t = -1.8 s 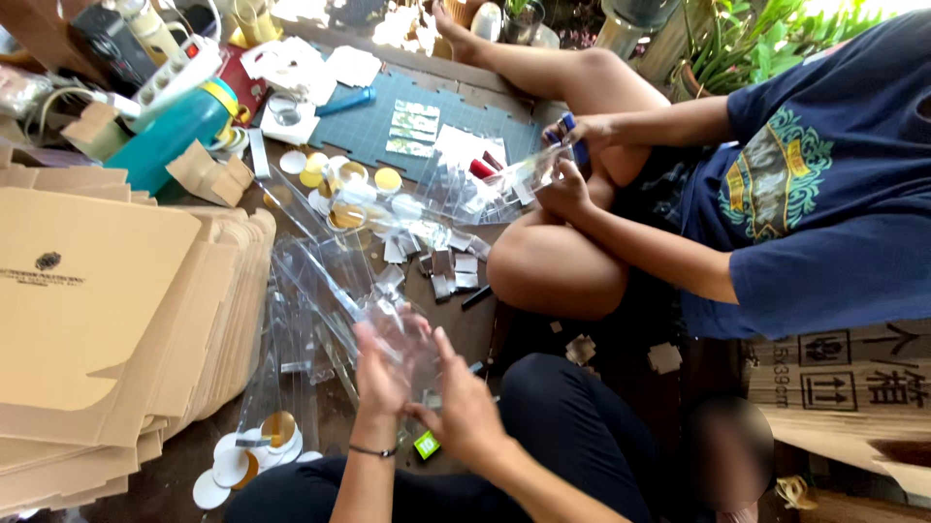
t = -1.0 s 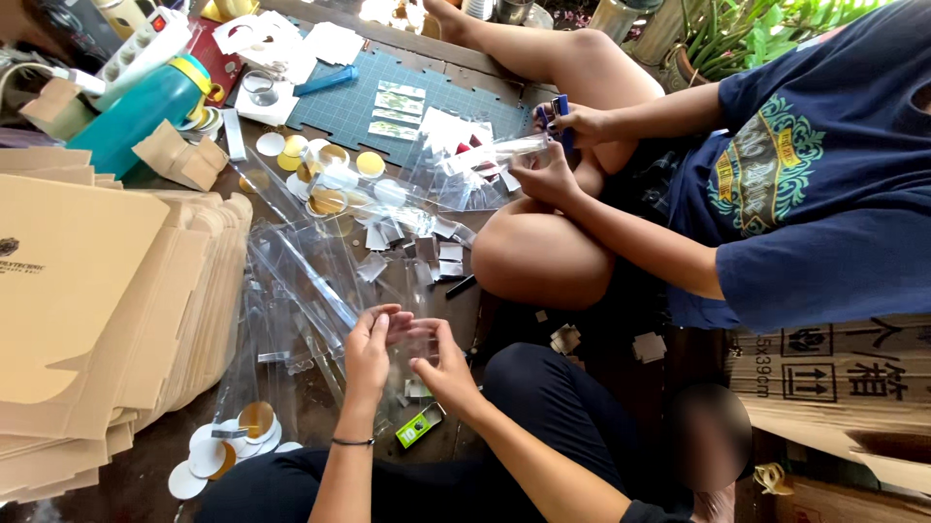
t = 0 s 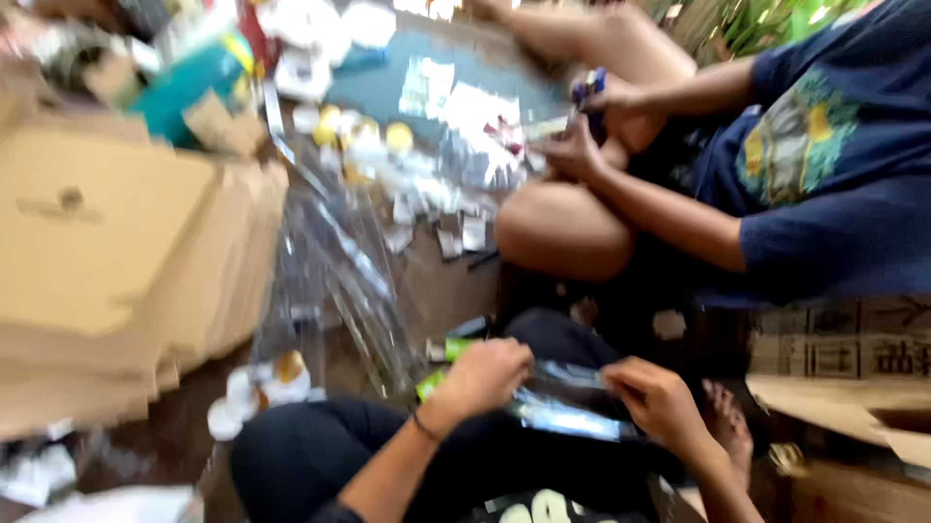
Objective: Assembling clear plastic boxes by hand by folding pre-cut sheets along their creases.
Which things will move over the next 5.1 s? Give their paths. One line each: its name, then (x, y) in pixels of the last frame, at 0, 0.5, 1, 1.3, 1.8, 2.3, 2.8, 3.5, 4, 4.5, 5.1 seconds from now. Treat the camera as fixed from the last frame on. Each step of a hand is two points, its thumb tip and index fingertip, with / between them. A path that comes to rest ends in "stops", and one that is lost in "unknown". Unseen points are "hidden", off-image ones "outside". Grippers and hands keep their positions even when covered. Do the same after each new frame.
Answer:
clear plastic box sheet: (567, 400) (561, 407) (556, 398) (581, 368) (591, 275) (583, 322) (591, 332) (560, 318) (579, 421) (566, 436) (558, 435)
left hand: (528, 368)/(525, 365) (508, 377)/(512, 374) (487, 375)/(503, 369) (517, 277)/(543, 265) (475, 188)/(525, 145) (452, 201)/(504, 152) (436, 217)/(488, 162) (445, 205)/(506, 171) (567, 386)/(557, 387) (552, 419)/(543, 414) (548, 409)/(539, 406)
right hand: (605, 379)/(601, 376) (598, 375)/(590, 372) (601, 375)/(591, 369) (629, 352)/(612, 333) (655, 299)/(645, 279) (651, 334)/(640, 322) (665, 345)/(654, 331) (620, 329)/(608, 311) (627, 391)/(606, 389) (609, 406)/(584, 405) (600, 392)/(579, 393)

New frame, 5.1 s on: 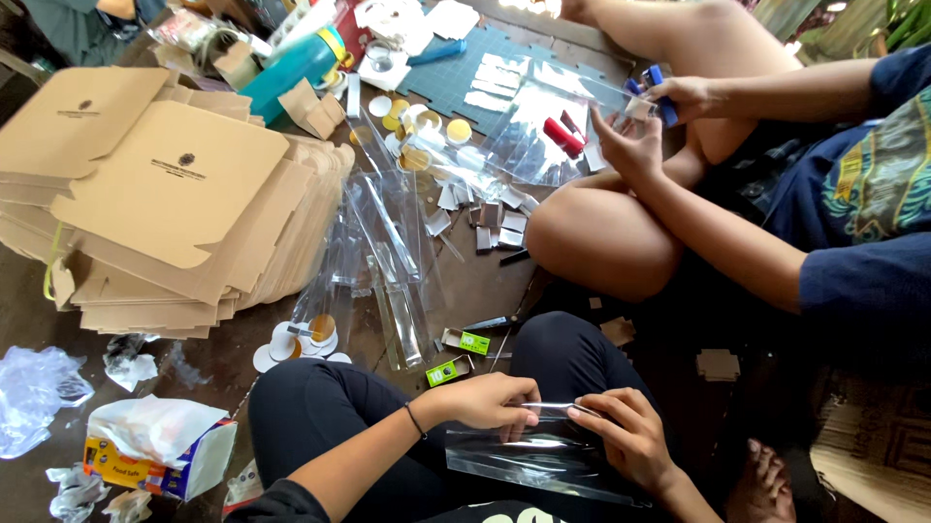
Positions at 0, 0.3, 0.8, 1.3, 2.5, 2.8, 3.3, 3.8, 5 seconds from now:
left hand: (537, 420)/(532, 415) (535, 418)/(531, 415) (535, 424)/(530, 416) (532, 440)/(528, 408) (528, 427)/(524, 411) (527, 428)/(521, 414) (538, 453)/(532, 436) (537, 454)/(530, 437) (527, 458)/(523, 442)
right hand: (593, 415)/(570, 410) (596, 413)/(569, 405) (589, 418)/(564, 412) (582, 417)/(560, 413) (574, 405)/(554, 401) (573, 409)/(553, 403) (595, 421)/(582, 406) (592, 418)/(583, 404) (579, 421)/(576, 413)

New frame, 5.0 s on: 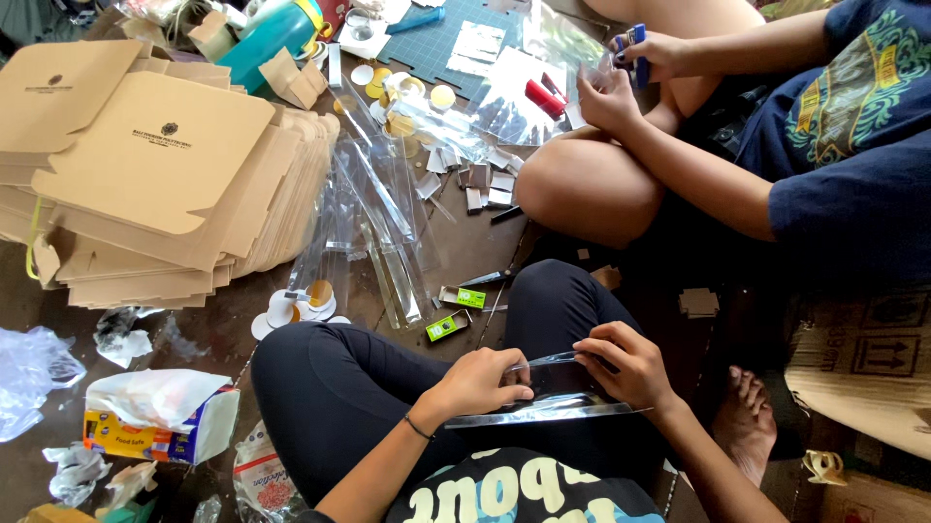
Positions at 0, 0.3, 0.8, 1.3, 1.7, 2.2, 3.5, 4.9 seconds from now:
clear plastic box sheet: (550, 391) (547, 393) (545, 396) (531, 282) (520, 248) (516, 256) (536, 345) (539, 330)
left hand: (529, 394)/(523, 380) (527, 396)/(523, 384) (524, 397)/(520, 385) (405, 148)/(454, 123) (396, 134)/(451, 110) (385, 172)/(436, 141) (504, 328)/(517, 317) (519, 321)/(514, 322)
right hand: (576, 352)/(573, 345) (574, 355)/(572, 349) (571, 356)/(570, 352) (618, 286)/(615, 294) (597, 247)/(589, 246) (584, 240)/(577, 247) (585, 314)/(572, 317) (583, 311)/(565, 309)

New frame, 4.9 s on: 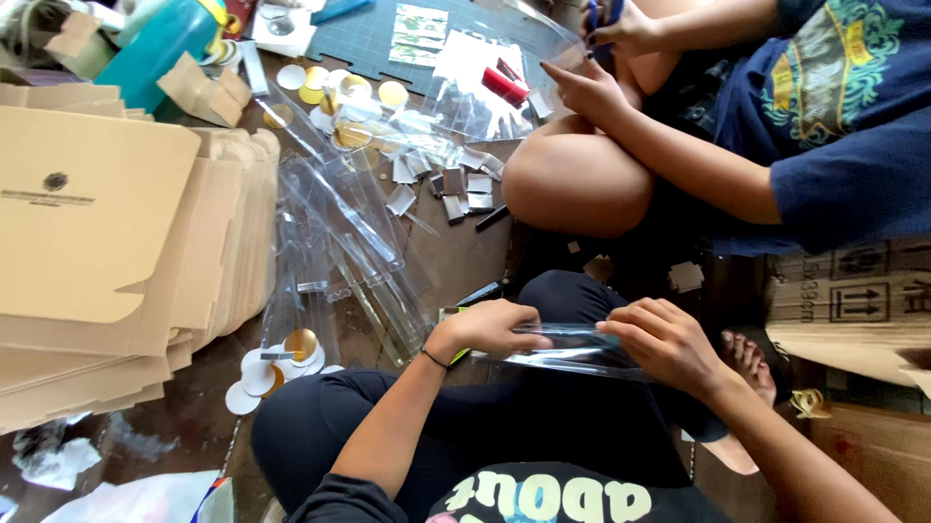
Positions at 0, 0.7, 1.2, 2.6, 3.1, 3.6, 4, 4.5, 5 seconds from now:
clear plastic box sheet: (570, 350) (588, 362) (601, 334) (561, 335) (574, 335) (576, 342) (585, 349) (586, 363) (583, 353)
left hand: (546, 342)/(533, 340) (562, 350)/(549, 354) (564, 327)/(546, 311) (546, 326)/(525, 321) (531, 323)/(519, 324) (527, 316)/(512, 320) (535, 327)/(519, 333) (542, 334)/(524, 343) (534, 332)/(548, 323)
right hand: (618, 327)/(601, 328) (645, 344)/(625, 350) (651, 337)/(643, 298) (568, 314)/(592, 308) (592, 330)/(616, 315) (575, 333)/(590, 328) (557, 327)/(579, 327) (561, 340)/(581, 342) (559, 330)/(583, 327)

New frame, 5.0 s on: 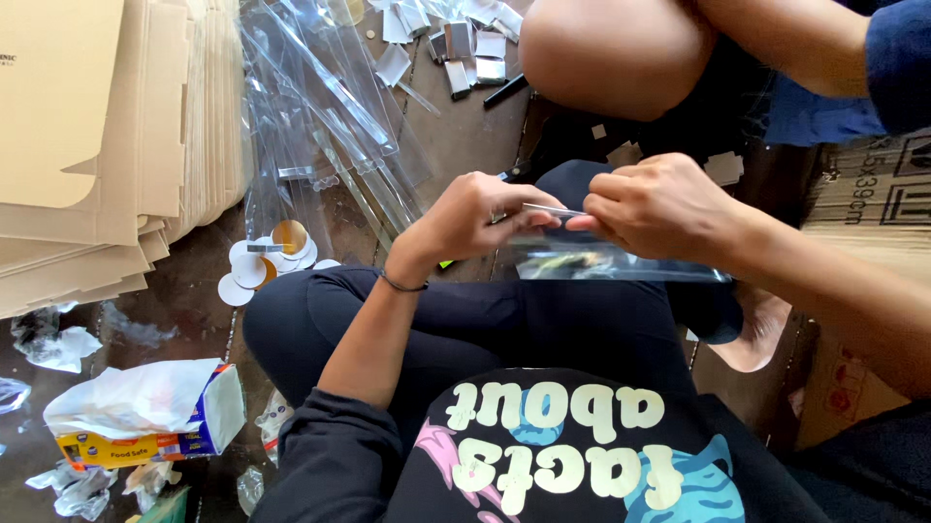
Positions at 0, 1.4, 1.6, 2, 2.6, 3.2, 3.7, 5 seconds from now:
clear plastic box sheet: (604, 250) (597, 196) (590, 175) (595, 60) (353, 98) (402, 96) (394, 101) (421, 109)
left hand: (549, 224)/(566, 214) (537, 173)/(532, 178) (503, 153)/(486, 161) (200, 101)/(201, 71) (225, 109)/(242, 88) (402, 108)/(387, 73) (412, 91)/(404, 66) (414, 96)/(411, 98)
right hand: (578, 223)/(606, 220) (560, 171)/(584, 138) (577, 114)/(588, 115) (612, 41)/(608, 56) outside (423, 52)/(412, 58) (443, 74)/(439, 45) (428, 97)/(428, 77)

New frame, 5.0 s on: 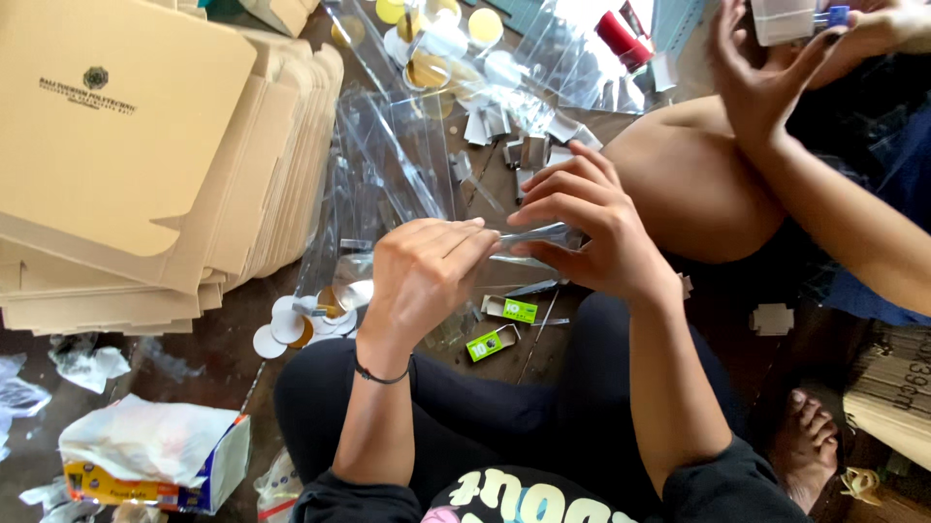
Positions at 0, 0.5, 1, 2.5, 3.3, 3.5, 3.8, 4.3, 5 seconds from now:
clear plastic box sheet: (502, 254) (499, 254) (502, 255) (511, 239) (507, 235) (507, 237) (500, 231) (498, 247) (509, 260)
left hand: (497, 242)/(493, 239) (498, 254)/(497, 235) (501, 250)/(497, 244) (493, 241)/(497, 224) (474, 233)/(488, 239) (475, 231)/(490, 238) (483, 240)/(487, 220) (471, 242)/(478, 244) (496, 262)/(498, 252)
right hand: (512, 246)/(515, 229) (542, 228)/(554, 230) (517, 241)/(524, 236) (519, 232)/(526, 230) (513, 238)/(518, 238) (517, 228)/(527, 240) (526, 220)/(532, 239) (509, 236)/(518, 242) (506, 247)/(516, 251)

